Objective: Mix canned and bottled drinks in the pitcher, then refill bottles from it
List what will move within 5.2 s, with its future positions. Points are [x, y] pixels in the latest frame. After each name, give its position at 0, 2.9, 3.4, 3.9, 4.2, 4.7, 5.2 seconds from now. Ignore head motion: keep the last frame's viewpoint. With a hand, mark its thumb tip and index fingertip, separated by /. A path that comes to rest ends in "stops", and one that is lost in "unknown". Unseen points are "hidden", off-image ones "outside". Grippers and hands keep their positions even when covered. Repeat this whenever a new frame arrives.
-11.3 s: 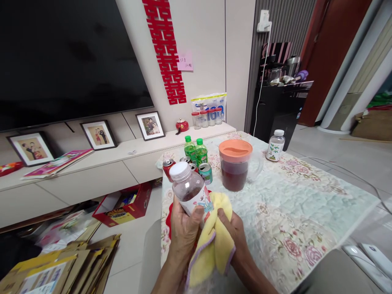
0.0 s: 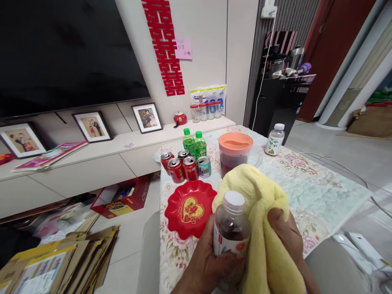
clear bottle with white cap and flamingo label: [232, 237] [206, 198] [204, 191] [226, 210] [214, 205] [202, 191] hidden
yellow cloth with purple trim: [262, 229] [236, 254] [227, 240] [245, 237] [233, 240] [226, 251] [222, 230]
left hand: [242, 254]/[236, 208] [206, 205]/[203, 179] [204, 197]/[195, 184] [237, 224]/[228, 199] [226, 219]/[209, 190] [205, 202]/[195, 179] unknown
right hand: [270, 207]/[253, 200] [232, 197]/[212, 203] [226, 202]/[223, 187] [248, 208]/[237, 182] [237, 206]/[221, 191] [229, 197]/[209, 194] [224, 209]/[222, 187]

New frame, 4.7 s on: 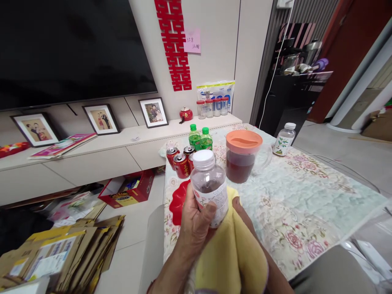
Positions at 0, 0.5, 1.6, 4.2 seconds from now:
clear bottle with white cap and flamingo label: [209, 188] hidden [213, 186] [234, 205]
yellow cloth with purple trim: [232, 249] [228, 229] [228, 234] hidden
right hand: [236, 196]/[215, 191] [231, 207]/[229, 185] [232, 210]/[225, 190] unknown

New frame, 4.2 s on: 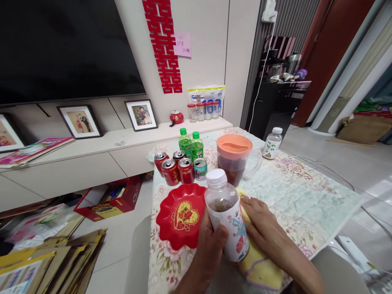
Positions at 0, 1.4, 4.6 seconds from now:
clear bottle with white cap and flamingo label: [225, 216] [290, 162] [287, 149]
left hand: [225, 225]/[228, 214] [245, 243]/[253, 231] [185, 126]/[181, 125]

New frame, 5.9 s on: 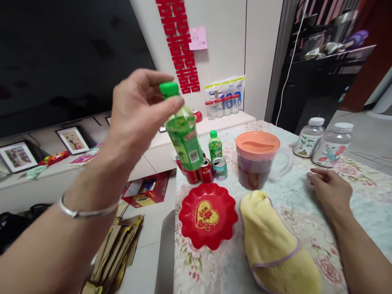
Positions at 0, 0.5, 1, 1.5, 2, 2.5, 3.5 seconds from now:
green plastic bottle: [183, 133] [208, 190] [211, 193] stops
green bottle cap: [169, 89] [202, 166] [207, 169] [210, 171] [236, 158] [283, 196] [266, 205]
left hand: [192, 99]/[177, 83] [209, 173]/[202, 156] [211, 177]/[212, 174] [221, 184]/[216, 177] [219, 184]/[211, 174] stops
right hand: [307, 173]/[310, 170] [292, 174]/[295, 169] [262, 192]/[263, 195] [206, 176]/[207, 167] [235, 161]/[227, 155] [280, 187]/[284, 197] [269, 192]/[269, 197]

